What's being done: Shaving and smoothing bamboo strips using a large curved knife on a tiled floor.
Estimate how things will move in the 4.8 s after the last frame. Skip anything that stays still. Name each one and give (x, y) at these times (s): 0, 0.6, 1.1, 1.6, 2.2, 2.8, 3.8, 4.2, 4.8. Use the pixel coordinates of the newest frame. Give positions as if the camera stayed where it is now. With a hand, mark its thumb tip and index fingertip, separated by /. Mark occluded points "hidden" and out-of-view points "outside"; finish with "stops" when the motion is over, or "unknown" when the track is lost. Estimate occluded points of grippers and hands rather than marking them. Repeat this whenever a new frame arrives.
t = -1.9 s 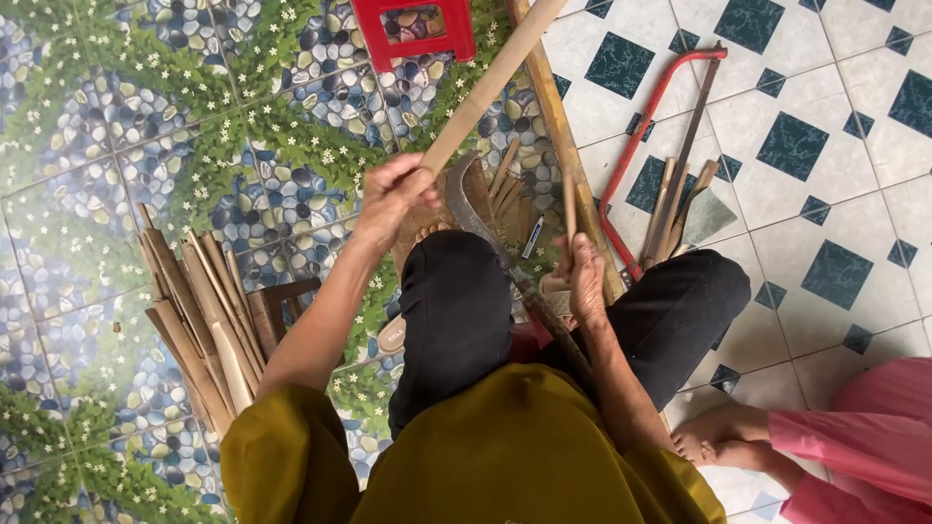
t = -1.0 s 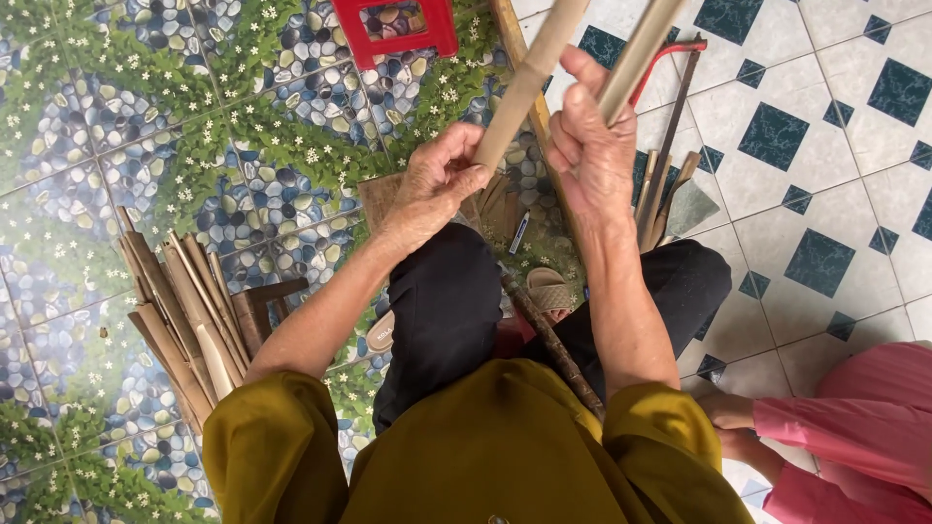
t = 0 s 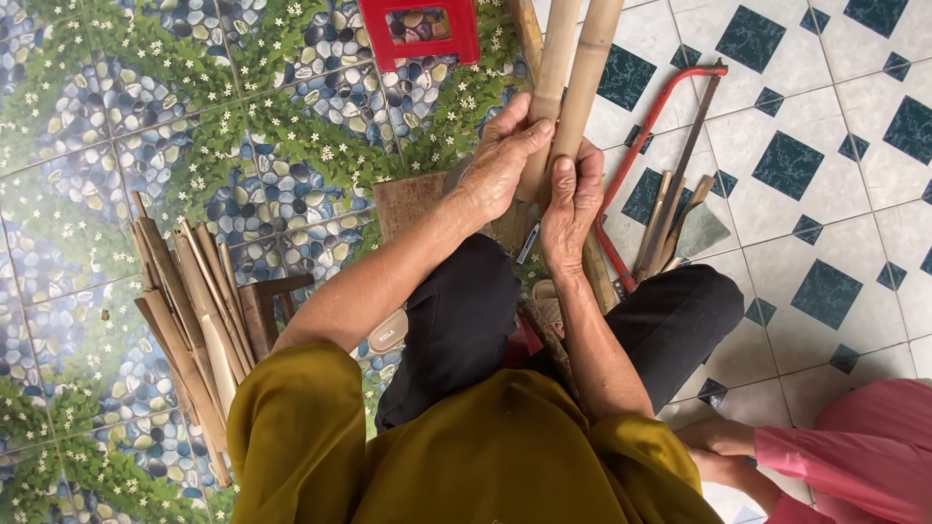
long pale bamboo strip: (550, 80) (535, 93) (539, 82) (567, 75) (585, 81) (577, 83) (346, 89) (362, 82) (403, 69)
flat tan bamboo strip: (585, 80) (579, 92) (575, 91) (577, 92) (588, 94) (583, 100) (472, 124) (468, 165) (477, 209)
left hand: (551, 123)/(552, 118) (542, 135)/(551, 121) (553, 137)/(547, 106) (551, 141)/(547, 111) (555, 145)/(552, 110) (550, 149)/(547, 117) (450, 125)/(485, 87) (449, 155)/(490, 118) (475, 183)/(514, 173)
right hand: (566, 161)/(560, 144) (562, 151)/(559, 135) (554, 149)/(551, 137) (549, 153)/(551, 140) (550, 154)/(553, 138) (546, 159)/(549, 144) (488, 198)/(495, 199) (544, 119)/(564, 92) (574, 139)/(577, 96)

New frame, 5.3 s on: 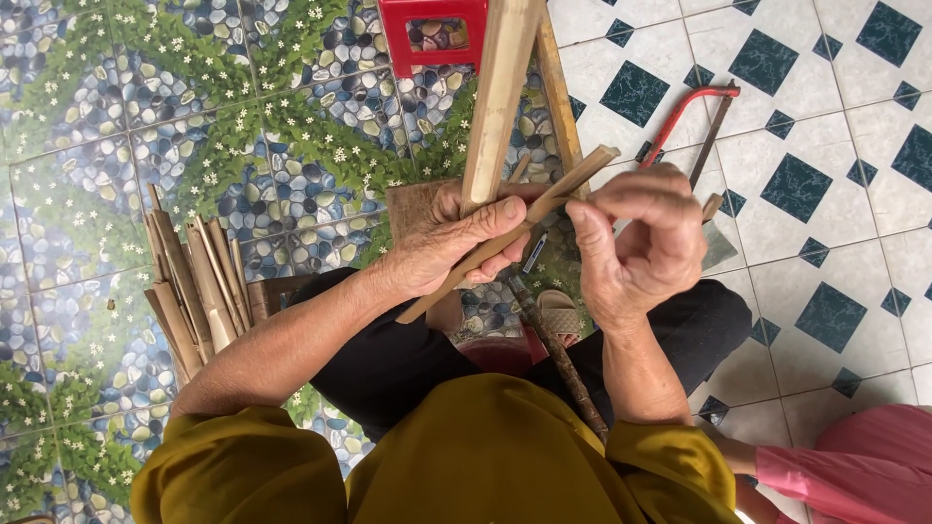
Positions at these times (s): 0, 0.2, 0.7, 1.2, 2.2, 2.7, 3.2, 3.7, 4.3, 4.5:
long pale bamboo strip: (499, 95) (500, 92) (506, 95) (531, 137) (668, 211) (688, 229) (681, 235) stops
flat tan bamboo strip: (508, 233) (508, 237) (505, 237) (507, 247) (480, 233) (467, 212) (474, 210) (452, 219) (443, 234) (441, 237)
large curved knife: (520, 291) (520, 291) (520, 291) (520, 291) (520, 291) (520, 291) (498, 276) (535, 235) (490, 244) (479, 258)
left hand: (510, 207)/(547, 192) (498, 216)/(544, 201) (512, 210)/(547, 196) (525, 233)/(552, 222) (514, 186)/(521, 217) (484, 161)/(506, 187) (496, 189)/(504, 201) (476, 201)/(466, 214) (479, 227)/(464, 247) (472, 236)/(465, 246)
right hand: (578, 193)/(599, 191) (571, 218)/(584, 235) (555, 235)/(562, 251) (636, 212)/(668, 156) (687, 245)/(670, 243) (688, 265)/(666, 259) (468, 267)/(489, 239) (564, 189)/(560, 158) (497, 285)/(559, 190) (491, 287)/(553, 201)

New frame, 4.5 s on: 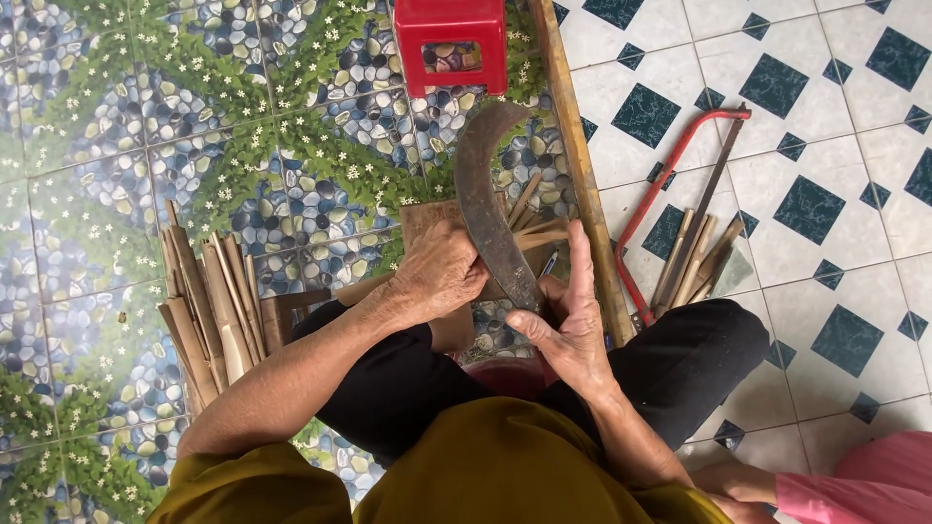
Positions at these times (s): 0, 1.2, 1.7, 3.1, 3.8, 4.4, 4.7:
flat tan bamboo strip: (459, 259) (471, 263) (476, 265) (486, 222) (492, 247) (496, 258) (490, 261)
large curved knife: (534, 306) (565, 298) (609, 305) (621, 235) (682, 286) (664, 309) (652, 312)
left hand: (490, 258)/(483, 269) (516, 260)/(519, 266) (503, 267)/(494, 278) (505, 217)/(502, 229) (515, 237)/(530, 246) (535, 260)/(517, 283) (536, 262)/(528, 268)
right hand: (510, 312)/(573, 226) (528, 304)/(540, 244) (526, 316)/(558, 253) (580, 216)/(573, 182) (519, 286)/(599, 194) (523, 296)/(596, 204) (520, 300)/(585, 207)

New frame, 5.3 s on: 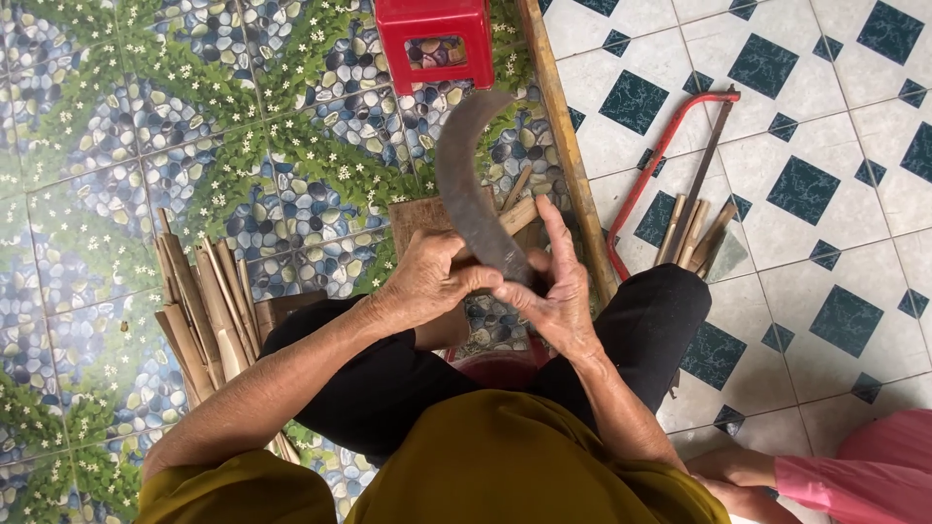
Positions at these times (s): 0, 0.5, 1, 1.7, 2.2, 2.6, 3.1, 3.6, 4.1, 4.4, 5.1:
flat tan bamboo strip: (459, 255) (452, 260) (450, 258) (449, 265) (441, 269) (438, 273) (428, 276) (424, 273) (420, 273) stops
large curved knife: (524, 279) (519, 283) (514, 278) (523, 280) (522, 281) (519, 282) (522, 279) (514, 278) (519, 278) (514, 277) (513, 259)
left hand: (502, 273)/(494, 275) (499, 278)/(501, 257) (494, 274)/(500, 251) (495, 280)/(497, 246) (488, 266)/(491, 255) (485, 271)/(487, 253) (491, 265)/(474, 261) (485, 273)/(484, 253) (487, 276)/(473, 255) (478, 267)/(475, 249) (479, 259)/(454, 254)
right hand: (492, 288)/(546, 200) (494, 294)/(539, 206) (489, 289)/(530, 201) (496, 291)/(535, 211) (498, 291)/(529, 211) (496, 294)/(527, 214) (490, 291)/(520, 207) (495, 293)/(518, 213) (502, 291)/(521, 217) (486, 291)/(507, 216) (496, 268)/(507, 216)

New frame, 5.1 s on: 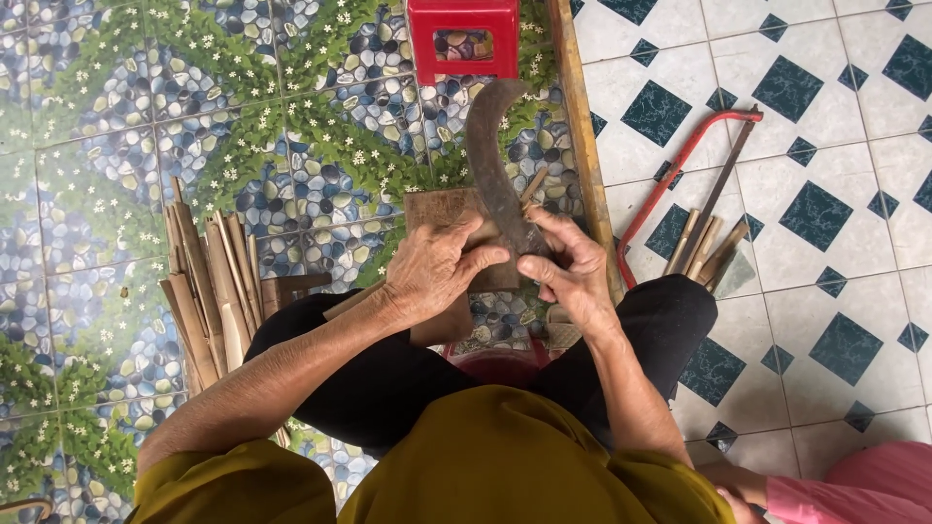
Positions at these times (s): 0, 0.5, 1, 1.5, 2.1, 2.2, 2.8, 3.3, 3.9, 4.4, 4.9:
flat tan bamboo strip: (437, 262) (450, 256) (453, 252) (463, 248) (463, 238) (461, 256) (469, 242) (466, 249) (478, 259) (476, 250) (467, 264)
large curved knife: (534, 256) (606, 227) (523, 272) (533, 269) (530, 262) (569, 225) (530, 275) (548, 273) (585, 224) (548, 277) (550, 256)
left hand: (502, 253)/(476, 247) (474, 234)/(491, 230) (482, 232)/(489, 245) (497, 230)/(506, 238) (494, 219)/(500, 235) (492, 238)/(502, 241) (489, 231)/(487, 252) (497, 232)/(496, 252) (506, 246)/(497, 264) (510, 236)/(499, 258) (505, 248)/(499, 263)
right hand: (517, 263)/(532, 212) (574, 208)/(576, 185) (518, 273)/(516, 243) (530, 266)/(526, 234) (522, 266)/(527, 234) (561, 230)/(567, 212) (526, 281)/(529, 252) (545, 270)/(544, 240) (574, 230)/(580, 212) (541, 278)/(545, 258) (549, 254)/(547, 242)

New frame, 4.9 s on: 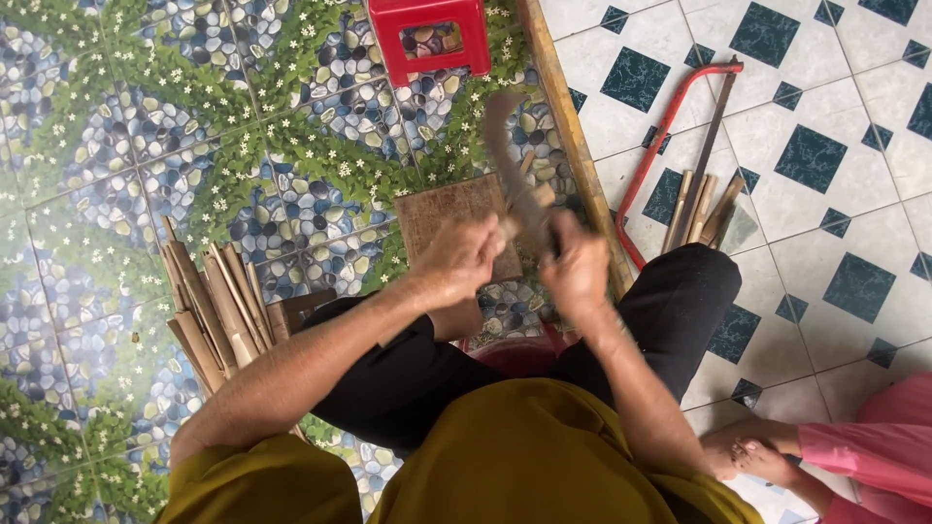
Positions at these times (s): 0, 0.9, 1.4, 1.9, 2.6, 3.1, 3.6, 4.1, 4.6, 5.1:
flat tan bamboo strip: (466, 262) (465, 245) (469, 274) (463, 250) (456, 248) (459, 247) (453, 251) (463, 258) (446, 172) (450, 162)
large curved knife: (548, 242) (536, 262) (598, 208) (531, 269) (530, 257) (586, 217) (525, 272) (596, 218) (582, 228) (583, 231)
left hand: (501, 240)/(497, 256) (503, 223)/(498, 242) (501, 254)/(498, 270) (488, 233)/(484, 252) (490, 238)/(480, 246) (481, 236)/(473, 251) (480, 231)/(481, 248) (482, 254)/(484, 259) (459, 172)/(468, 165) (469, 161)/(472, 160)
right hand: (546, 240)/(543, 228) (528, 260)/(532, 248) (594, 204)/(584, 197) (521, 272)/(524, 252) (522, 261)/(524, 247) (573, 215)/(568, 212) (519, 275)/(521, 260) (586, 217)/(576, 214) (555, 227)/(545, 220) (554, 230)/(546, 225)

